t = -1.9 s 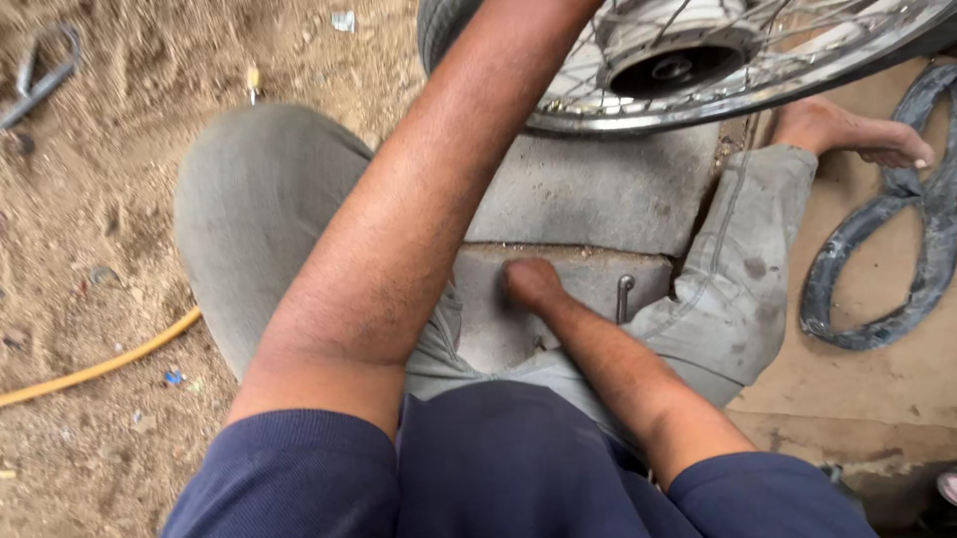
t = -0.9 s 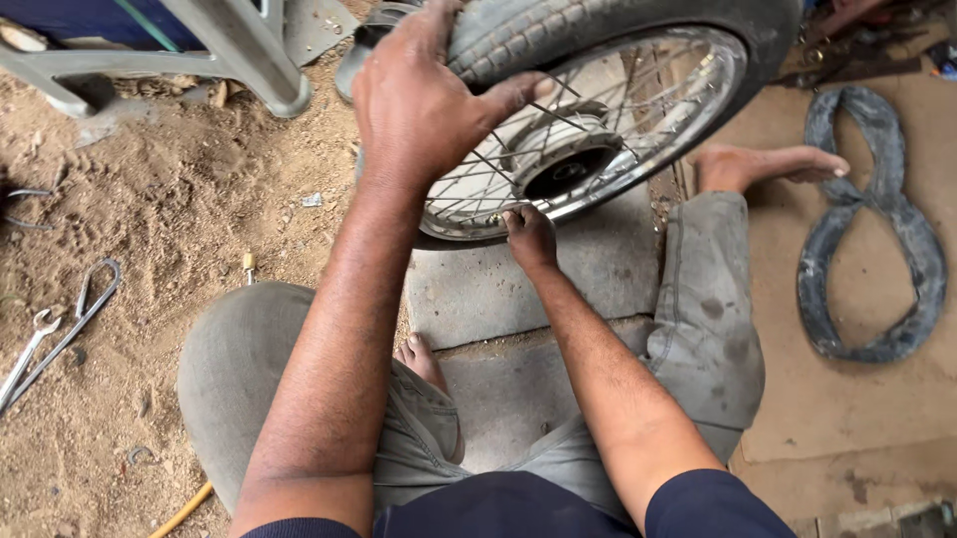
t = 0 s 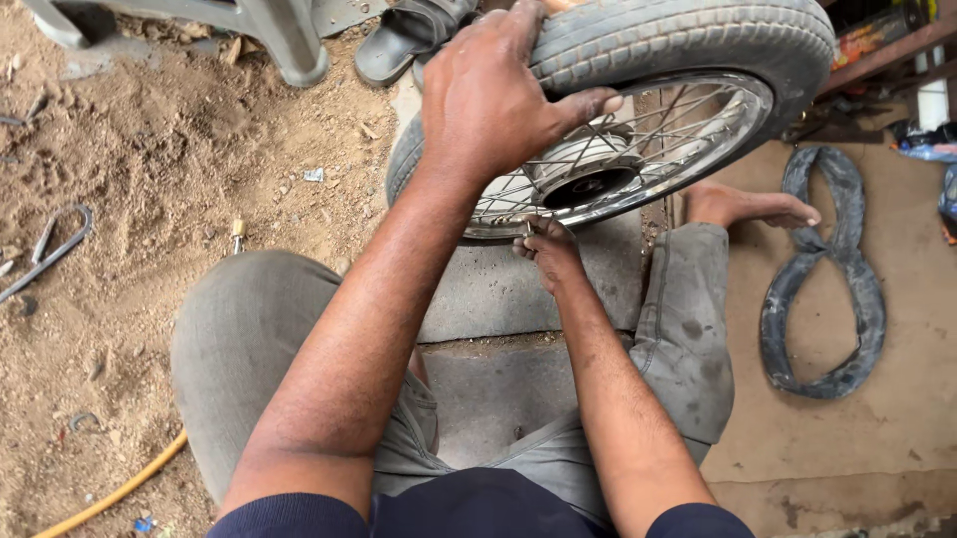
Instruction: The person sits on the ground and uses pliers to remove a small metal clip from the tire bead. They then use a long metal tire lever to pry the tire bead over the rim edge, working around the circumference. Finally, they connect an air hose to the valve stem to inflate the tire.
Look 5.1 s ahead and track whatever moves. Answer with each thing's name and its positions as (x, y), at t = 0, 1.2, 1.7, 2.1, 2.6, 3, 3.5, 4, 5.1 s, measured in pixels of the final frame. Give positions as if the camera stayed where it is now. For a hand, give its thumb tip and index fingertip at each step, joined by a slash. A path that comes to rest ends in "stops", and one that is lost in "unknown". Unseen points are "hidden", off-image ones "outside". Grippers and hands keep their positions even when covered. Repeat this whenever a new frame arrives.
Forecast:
left hand: (610, 102)/(541, 11) (613, 95)/(548, 24) (605, 87)/(541, 28) (605, 89)/(540, 29) (603, 90)/(534, 35) (603, 91)/(529, 46) (605, 97)/(537, 38) unknown
right hand: (525, 237)/(524, 218) (524, 210)/(527, 206) (524, 207)/(525, 205) (523, 208)/(523, 206) (516, 208)/(511, 195) (519, 207)/(523, 203) (515, 202)/(531, 212) (521, 207)/(521, 214) (520, 209)/(529, 216)

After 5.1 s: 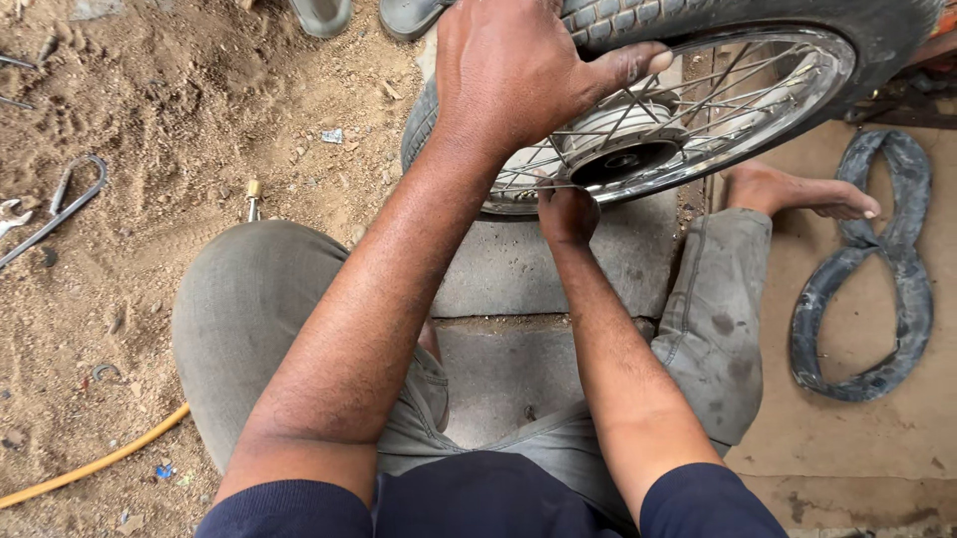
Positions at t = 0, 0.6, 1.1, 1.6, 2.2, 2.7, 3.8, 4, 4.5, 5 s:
spoked motorcycle wheel with tire: (640, 123) (634, 121) (637, 121) (639, 122) (619, 136) (519, 128) (538, 201) stops
yellow air hose: (102, 463) (102, 463) (102, 463) (102, 463) (102, 463) (102, 463) (102, 463) (102, 463) (49, 506) hidden
left hand: (653, 61)/(559, 13) (647, 63)/(560, 13) (646, 64)/outside (646, 63)/(552, 24) (519, 78)/outside (354, 31)/(306, 54) (294, 161)/(268, 164) (177, 307)/(147, 336) (199, 370)/(187, 367) (358, 340)/(311, 341)
right hand: (542, 182)/(551, 190) (539, 183)/(545, 187) (530, 181)/(537, 180) (532, 188)/(532, 184) (674, 225)/(668, 218) (698, 168)/(691, 161) (670, 234)/(664, 224) (629, 245)/(629, 233) (621, 282)/(617, 271) (491, 272)/(524, 209)

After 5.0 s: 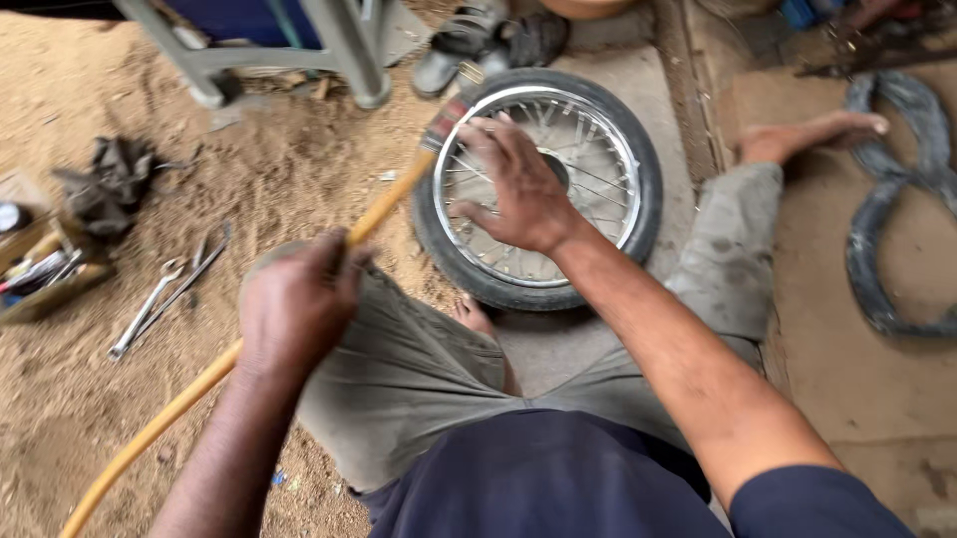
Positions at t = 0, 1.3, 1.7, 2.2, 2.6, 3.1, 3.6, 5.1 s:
yellow air hose: (224, 363) (408, 45) (405, 65) (401, 88) (407, 104) (402, 112) (436, 85) (383, 129)
left hand: (365, 250)/(339, 260) (519, 309)/(538, 244) (534, 309)/(535, 243) (538, 299)/(536, 245) (517, 307)/(533, 246) (514, 299)/(532, 248) (515, 302)/(532, 248) (509, 295)/(529, 250)
right hand: (467, 199)/(474, 141) (544, 136)/(542, 158) (554, 137)/(552, 159) (560, 140)/(556, 160) (564, 141)/(561, 161) (567, 145)/(563, 163) (563, 142)/(563, 160) (566, 149)/(567, 170)

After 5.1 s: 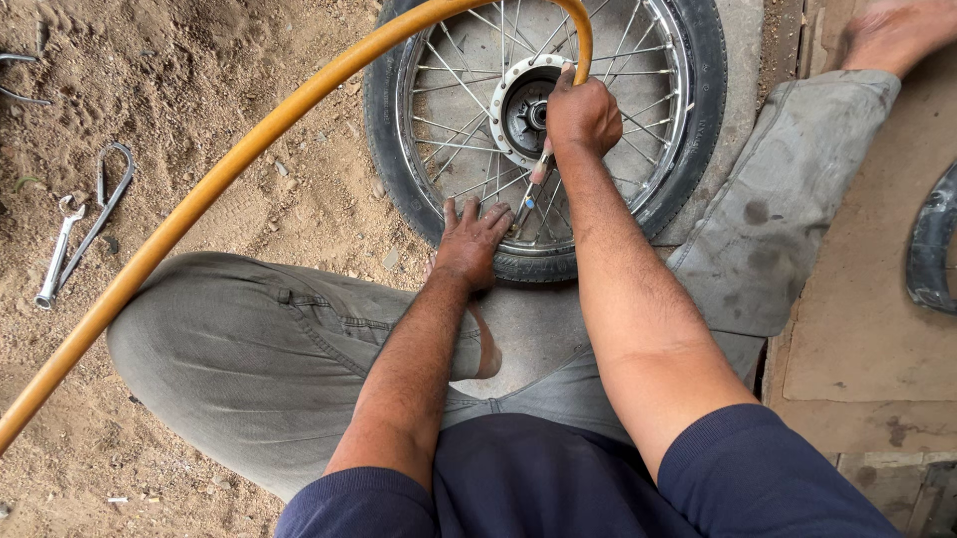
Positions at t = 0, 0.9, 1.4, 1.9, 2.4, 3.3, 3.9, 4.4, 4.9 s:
yellow air hose: (262, 134) (261, 138) (262, 139) (262, 138) (280, 114) (287, 103) (221, 150) (141, 295) (370, 210)
left hand: (486, 272)/(512, 213) (486, 273)/(513, 212) (487, 272)/(514, 213) (484, 272)/(513, 213) (477, 269)/(512, 210) (482, 268)/(513, 209) (552, 256)/(515, 184) (436, 165)/(452, 169) (365, 115)/(378, 124)
right hand: (567, 72)/(568, 99) (567, 72)/(569, 102) (569, 73)/(569, 105) (570, 72)/(570, 104) (565, 68)/(566, 99) (565, 67)/(567, 98) (483, 75)/(499, 87) (391, 214)/(424, 196) (555, 223)/(541, 200)

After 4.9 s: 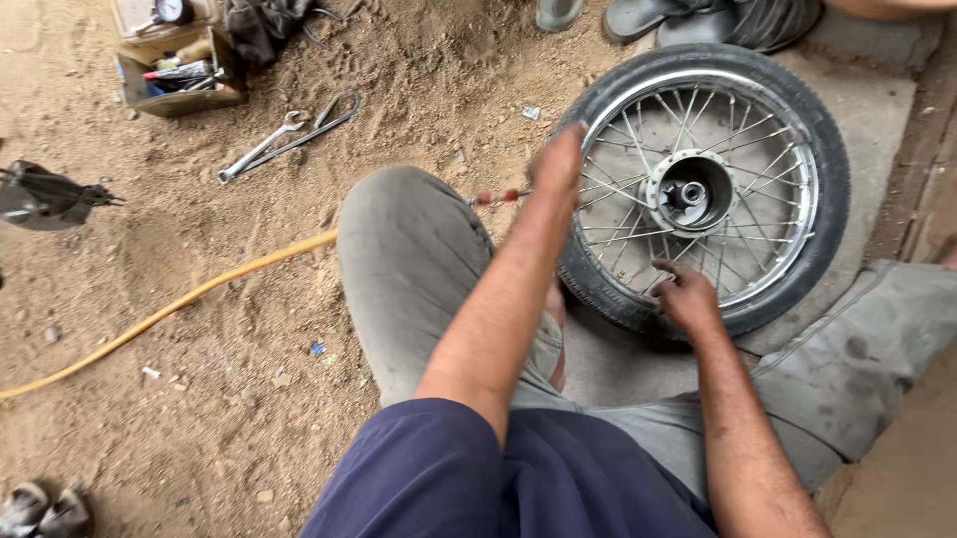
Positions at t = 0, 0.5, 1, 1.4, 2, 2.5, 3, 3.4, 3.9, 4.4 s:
spoked motorcycle wheel with tire: (695, 191) (695, 191) (695, 191) (695, 191) (695, 191) (695, 191) (695, 191) (695, 191) (675, 182) (678, 171)
long metal tire lever with looped end: (307, 138) (307, 138) (335, 100) (338, 88) (433, 91) (650, 99) (660, 239) (663, 235) (749, 215) (841, 194)
left hand: (567, 133)/(563, 147) (395, 51)/(380, 42) (331, 125)/(327, 99) (335, 118)/(330, 105) outside/(359, 11) outside (682, 152)/(687, 163) (659, 144)/(659, 143) (556, 182)/(523, 176) (550, 146)/(508, 154)
right hand: (664, 287)/(658, 265) (671, 288)/(665, 277) (677, 307)/(671, 298) (669, 307)/(663, 300) (691, 299)/(689, 290) (731, 314)/(736, 322) (701, 295)/(685, 308) (667, 287)/(648, 298) (810, 286)/(784, 296) (798, 262)/(772, 275)

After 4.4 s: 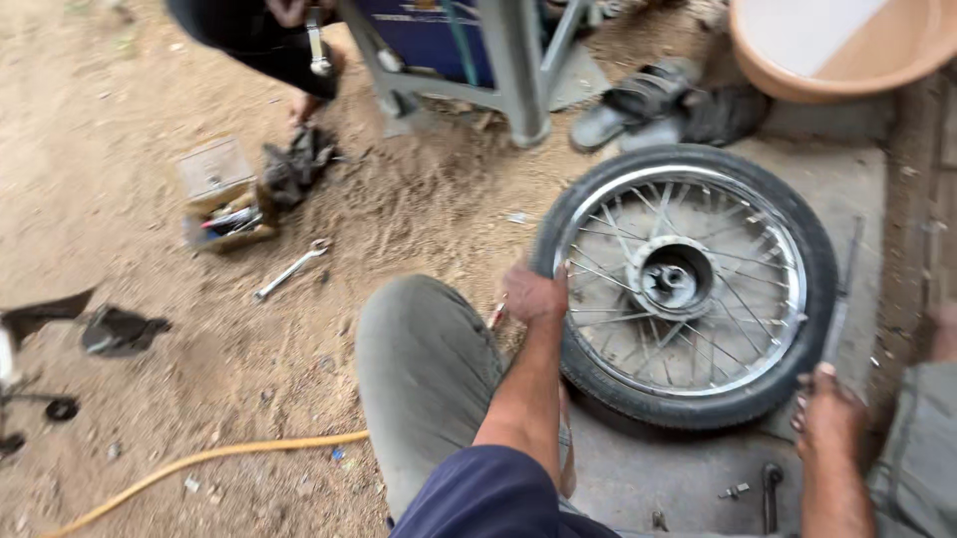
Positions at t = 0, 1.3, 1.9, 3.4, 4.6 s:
spoked motorcycle wheel with tire: (680, 284) (687, 233) (698, 236) (697, 237) (702, 250)
long metal tire lever with looped end: (845, 299) outside hidden (834, 379) hidden
left hand: (558, 266)/(520, 275) (602, 142)/(542, 142) (613, 150)/(556, 144) (607, 159)/(560, 146) (610, 164)/(567, 150)
right hand: (823, 368)/(800, 384) outside/(914, 417) (878, 424)/(833, 422) (814, 407)/(781, 415) (840, 412)/(836, 405)

